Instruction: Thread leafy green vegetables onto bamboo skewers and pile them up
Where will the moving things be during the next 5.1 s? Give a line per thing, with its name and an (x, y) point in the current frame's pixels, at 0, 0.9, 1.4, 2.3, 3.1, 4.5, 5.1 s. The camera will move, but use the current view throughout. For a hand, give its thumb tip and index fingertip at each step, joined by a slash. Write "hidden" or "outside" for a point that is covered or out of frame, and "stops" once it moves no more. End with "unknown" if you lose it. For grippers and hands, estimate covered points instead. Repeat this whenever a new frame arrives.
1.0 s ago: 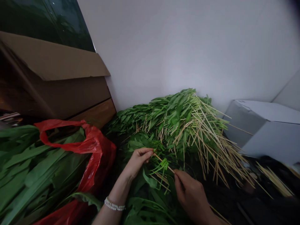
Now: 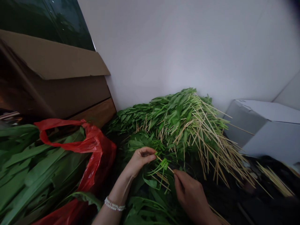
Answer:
bamboo skewer with leafy greens: (165, 164) (159, 171) (159, 171) (158, 172) (158, 172) (165, 161) (166, 161)
long green leaf with stem: hidden hidden hidden hidden (137, 151) (142, 154) (145, 157)
left hand: (157, 157)/(156, 153) (154, 153)/(156, 152) (155, 155)/(152, 151) (152, 152)/(153, 152) (150, 157)/(152, 153) (153, 149)/(156, 148) (158, 155)/(159, 151)
right hand: (177, 177)/(171, 174) (174, 183)/(168, 183) (174, 183)/(168, 184) (174, 183)/(168, 184) (174, 183)/(167, 181) (178, 176)/(172, 170) (178, 176)/(172, 171)

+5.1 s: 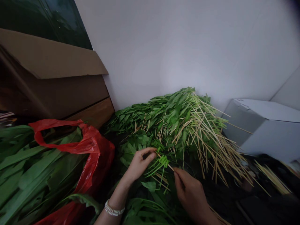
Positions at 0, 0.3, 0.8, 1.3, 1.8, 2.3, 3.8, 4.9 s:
bamboo skewer with leafy greens: (165, 161) (164, 161) (165, 161) (164, 161) (162, 164) (158, 171) (163, 162) (164, 161)
long green leaf with stem: (143, 157) (143, 156) (143, 156) (143, 156) (145, 165) hidden hidden hidden
left hand: (157, 155)/(158, 151) (155, 153)/(156, 150) (155, 153)/(156, 151) (155, 153)/(156, 150) (155, 157)/(155, 156) (142, 146)/(152, 146) (151, 149)/(152, 144) (155, 153)/(156, 151)
right hand: (177, 176)/(171, 171) (178, 175)/(171, 170) (177, 176)/(171, 170) (177, 176)/(171, 170) (176, 178)/(169, 172) (173, 183)/(169, 185) (176, 178)/(170, 171) (177, 176)/(171, 170)

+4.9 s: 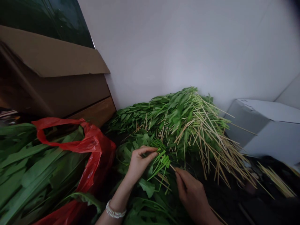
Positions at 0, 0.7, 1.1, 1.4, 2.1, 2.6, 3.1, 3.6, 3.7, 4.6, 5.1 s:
bamboo skewer with leafy greens: (165, 161) (163, 164) (158, 171) (154, 183) (153, 185) (153, 183) (153, 182) (154, 180) stops
long green leaf with stem: (145, 155) (146, 161) hidden hidden hidden hidden hidden hidden hidden hidden hidden
long green leaf with stem: hidden hidden hidden hidden hidden hidden hidden (157, 138) (153, 131) (131, 142) (132, 143)
left hand: (157, 153)/(158, 150) (157, 158)/(156, 154) (141, 142)/(150, 142) (150, 150)/(152, 145) (157, 149)/(160, 149) (160, 149)/(165, 146) (159, 147)/(166, 142) (160, 140)/(163, 137) (157, 131)/(158, 130) (141, 149)/(150, 145) (152, 148)/(153, 147)
right hand: (178, 176)/(172, 170) (177, 179)/(171, 172) (174, 184)/(168, 179) (173, 190)/(167, 187) (172, 192)/(165, 189) (173, 191)/(166, 188) (174, 190)/(166, 186) (174, 189)/(166, 185) stops

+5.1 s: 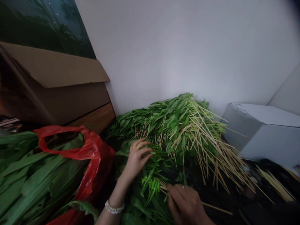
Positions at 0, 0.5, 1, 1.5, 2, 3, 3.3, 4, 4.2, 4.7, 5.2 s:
bamboo skewer with leafy greens: (153, 184) (164, 165) (163, 165) (164, 165) (164, 165) (162, 168) (162, 167) (168, 132) (168, 130) (188, 73) (191, 95)
long green leaf with stem: (131, 149) (138, 157) (139, 157) (140, 158) (141, 158) (142, 161) (142, 160) hidden hidden hidden hidden
left hand: (150, 153)/(152, 152) (152, 153)/(154, 151) (154, 156)/(155, 153) (155, 157)/(156, 154) (155, 157)/(156, 156) (155, 161)/(155, 160) (156, 160)/(156, 158) unknown
right hand: (172, 194)/(165, 189) (179, 181)/(173, 175) (179, 181)/(173, 175) (178, 181)/(172, 175) (178, 181)/(172, 175) (177, 184)/(170, 177) (178, 183)/(171, 175) (194, 171)/(190, 164) (197, 169)/(193, 161) (206, 108)/(207, 104) (208, 107)/(205, 105)

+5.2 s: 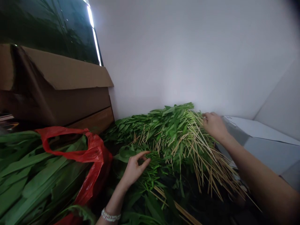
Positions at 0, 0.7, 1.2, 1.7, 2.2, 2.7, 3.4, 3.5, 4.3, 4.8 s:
bamboo skewer: hidden hidden (160, 192) (169, 183) (170, 180) (172, 180) (171, 179) (171, 179) (173, 183) outside
long green leaf with stem: hidden hidden hidden (141, 166) (145, 172) (146, 172) (148, 173) (149, 172) (150, 191) hidden
left hand: (150, 159)/(151, 153) (153, 164)/(156, 164) (156, 182)/(159, 185) (156, 162)/(159, 158) (162, 169)/(164, 167) (162, 169)/(165, 166) (166, 173)/(168, 168) (165, 173)/(166, 167) (152, 161)/(157, 157) (153, 178)/(161, 176)
right hand: (205, 119)/(202, 117) (165, 192)/(165, 199) (166, 199)/(164, 203) (175, 191)/(169, 187) (177, 190)/(170, 179) (177, 190)/(171, 179) (177, 189)/(171, 178) (177, 189)/(171, 178) (181, 197)/(173, 186) outside

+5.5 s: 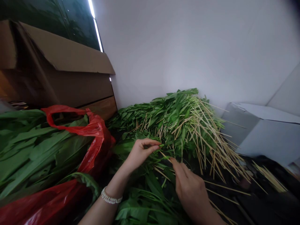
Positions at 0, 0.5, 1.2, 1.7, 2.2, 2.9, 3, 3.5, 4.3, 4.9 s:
bamboo skewer: (168, 159) (171, 158) (172, 159) (171, 160) (171, 162) (157, 182) (157, 182) (155, 190) (169, 162) (173, 159)
long green leaf with stem: (127, 148) (128, 150) (128, 152) (128, 152) (130, 154) hidden hidden hidden hidden hidden
long green leaf with stem: hidden hidden hidden hidden hidden hidden hidden (149, 151) (129, 153) (127, 158)
left hand: (160, 147)/(161, 145) (163, 149)/(163, 146) (164, 152)/(163, 148) (164, 151)/(164, 150) (168, 159)/(168, 157) (149, 161)/(160, 163) (148, 163)/(159, 167) (147, 154)/(157, 155) (161, 148)/(162, 143) (162, 149)/(165, 146)
right hand: (179, 172)/(170, 160) (181, 170)/(172, 158) (180, 169)/(172, 158) (178, 170)/(171, 159) (178, 171)/(170, 161) (165, 188)/(161, 191) (166, 189)/(162, 193) (165, 195)/(163, 200) (176, 171)/(169, 164) (179, 168)/(172, 160)

